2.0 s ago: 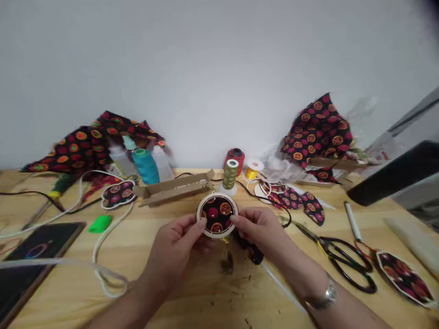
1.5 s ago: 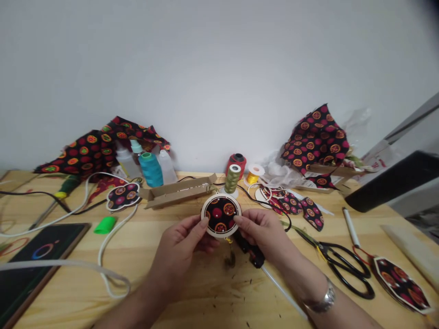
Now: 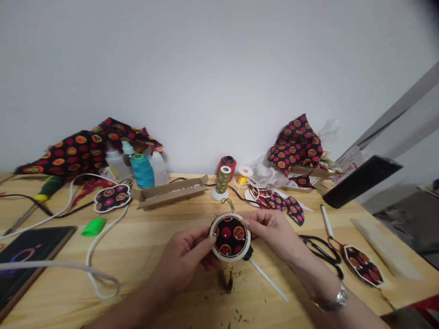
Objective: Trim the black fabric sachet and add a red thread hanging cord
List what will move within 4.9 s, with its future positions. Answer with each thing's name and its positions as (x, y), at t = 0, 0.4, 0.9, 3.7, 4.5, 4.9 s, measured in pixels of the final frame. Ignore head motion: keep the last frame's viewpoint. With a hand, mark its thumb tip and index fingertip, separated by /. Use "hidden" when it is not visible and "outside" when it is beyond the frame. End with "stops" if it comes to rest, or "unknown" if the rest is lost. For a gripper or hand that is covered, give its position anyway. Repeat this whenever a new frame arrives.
round wood-framed fabric sachet with tassel: (230, 238) (230, 237) (236, 262) (358, 257) stops
left hand: (221, 237)/(228, 234) (221, 238)/(229, 234) (231, 258)/(239, 263) (202, 218)/(204, 217) (189, 215)/(182, 202) (189, 216)/(184, 203)
right hand: (241, 220)/(243, 233) (243, 220)/(241, 231) (239, 235)/(235, 224) (328, 205)/(327, 212) (270, 205)/(275, 193) (278, 201)/(274, 195)

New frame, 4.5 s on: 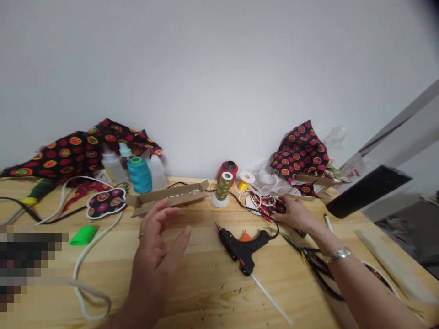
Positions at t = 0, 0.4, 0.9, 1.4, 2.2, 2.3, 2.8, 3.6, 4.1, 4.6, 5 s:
octagonal black patterned fabric sachet: (276, 204) (280, 204) (292, 205) (279, 215) (204, 240) (209, 241) (216, 250) (205, 249) (207, 247) (211, 253) (210, 258)
left hand: (188, 226)/(180, 211) (188, 227)/(183, 213) (188, 228)/(183, 214) (196, 227)/(195, 215) (216, 249)/(212, 212) (218, 253)/(215, 215) (224, 265)/(222, 223) (197, 244)/(211, 228) (206, 231)/(216, 226) (212, 237)/(219, 227) (214, 244)/(223, 245)
right hand: (272, 214)/(278, 200) (281, 210)/(276, 203) (300, 197)/(295, 185) (288, 203)/(285, 188) (215, 264)/(212, 213) (220, 268)/(212, 217) (228, 273)/(209, 224) (220, 233)/(213, 223) (221, 233)/(215, 228) (226, 231)/(219, 230) (225, 238)/(222, 243)

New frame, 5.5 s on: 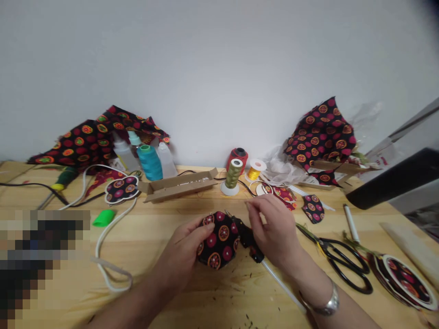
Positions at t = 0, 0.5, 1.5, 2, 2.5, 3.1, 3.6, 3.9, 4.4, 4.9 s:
octagonal black patterned fabric sachet: (218, 240) (208, 226) (212, 230) (210, 226) (213, 243) (215, 241) (214, 239) (210, 235) stops
black-handled scissors: (333, 253) (333, 253) (333, 253) (333, 253) (333, 253) (333, 253) (333, 253) (334, 255) (336, 256) (308, 250)
left hand: (219, 223)/(227, 218) (206, 210)/(212, 206) (213, 215)/(220, 210) (209, 211)/(215, 208) (222, 229)/(222, 213) (221, 228)/(225, 218) (220, 226)/(223, 214) (217, 223)/(218, 213) stops
right hand: (250, 206)/(246, 213) (237, 219)/(231, 225) (251, 205)/(249, 215) (233, 219)/(230, 223) (233, 224)/(232, 233) (242, 211)/(237, 217) (231, 225)/(230, 227) (303, 245)/(289, 246) (357, 259)/(339, 248) unknown

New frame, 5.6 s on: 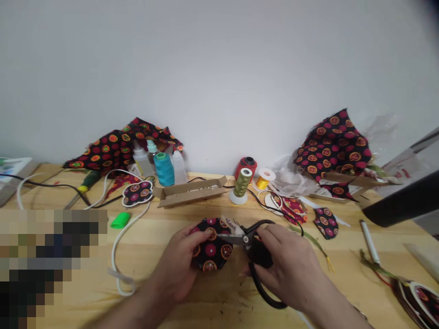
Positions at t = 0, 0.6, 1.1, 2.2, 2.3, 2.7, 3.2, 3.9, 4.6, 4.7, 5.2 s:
right hand: (253, 258)/(257, 246) (257, 252)/(264, 249) (256, 250)/(264, 244) (260, 250)/(266, 246) (260, 251)/(265, 246) (261, 252)/(267, 249) (258, 248)/(267, 252) (256, 259)/(264, 244) (259, 252)/(268, 246) (261, 251)/(268, 246) (263, 248)/(270, 248)

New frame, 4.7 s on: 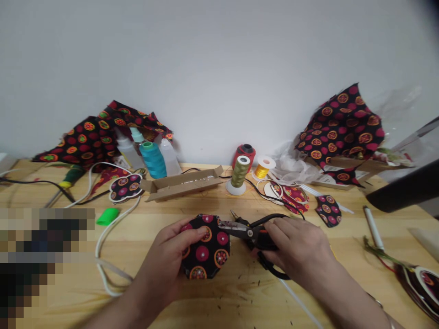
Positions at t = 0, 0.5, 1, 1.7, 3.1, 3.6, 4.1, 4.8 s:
octagonal black patterned fabric sachet: (206, 246) (206, 246) (208, 247) (209, 250) (217, 271) (220, 275) (205, 242) (207, 241)
black-handled scissors: (261, 238) (261, 238) (265, 236) (262, 237) (257, 237) (259, 230) (250, 234) (246, 238)
left hand: (214, 229)/(214, 222) (215, 228)/(215, 221) (216, 229)/(216, 223) (216, 231)/(219, 224) (226, 250)/(234, 242) (230, 255)/(237, 244) (211, 225)/(213, 218) (211, 225)/(213, 218)
right hand: (260, 243)/(268, 238) (262, 240)/(269, 240) (255, 246)/(267, 244) (258, 240)/(271, 239) (232, 249)/(240, 240) (241, 234)/(243, 235) (237, 246)/(253, 234) (246, 243)/(254, 239)

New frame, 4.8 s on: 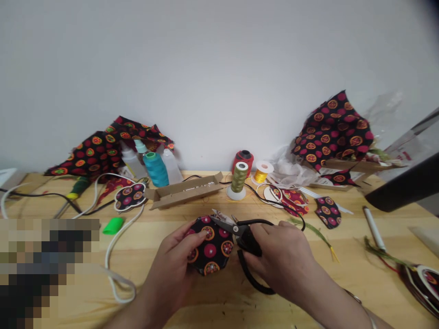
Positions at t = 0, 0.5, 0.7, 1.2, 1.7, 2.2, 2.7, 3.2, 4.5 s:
octagonal black patterned fabric sachet: (210, 245) (211, 245) (212, 245) (209, 245) (208, 248) (210, 249) (209, 250) (206, 244) (206, 237)
black-handled scissors: (248, 242) (247, 242) (248, 240) (249, 238) (250, 238) (251, 239) (251, 239) (254, 228) (251, 239)
left hand: (213, 230)/(214, 223) (214, 229)/(216, 220) (215, 231)/(217, 221) (209, 229)/(216, 220) (209, 237)/(212, 237) (210, 232)/(215, 231) (208, 231)/(216, 222) (212, 236)/(215, 220) (211, 232)/(215, 217)
right hand: (248, 247)/(255, 243) (248, 247)/(254, 242) (250, 243)/(257, 240) (252, 242)/(258, 240) (253, 243)/(261, 240) (252, 245)/(261, 242) (251, 243)/(261, 242) (250, 233)/(261, 231) (251, 247)/(261, 242)

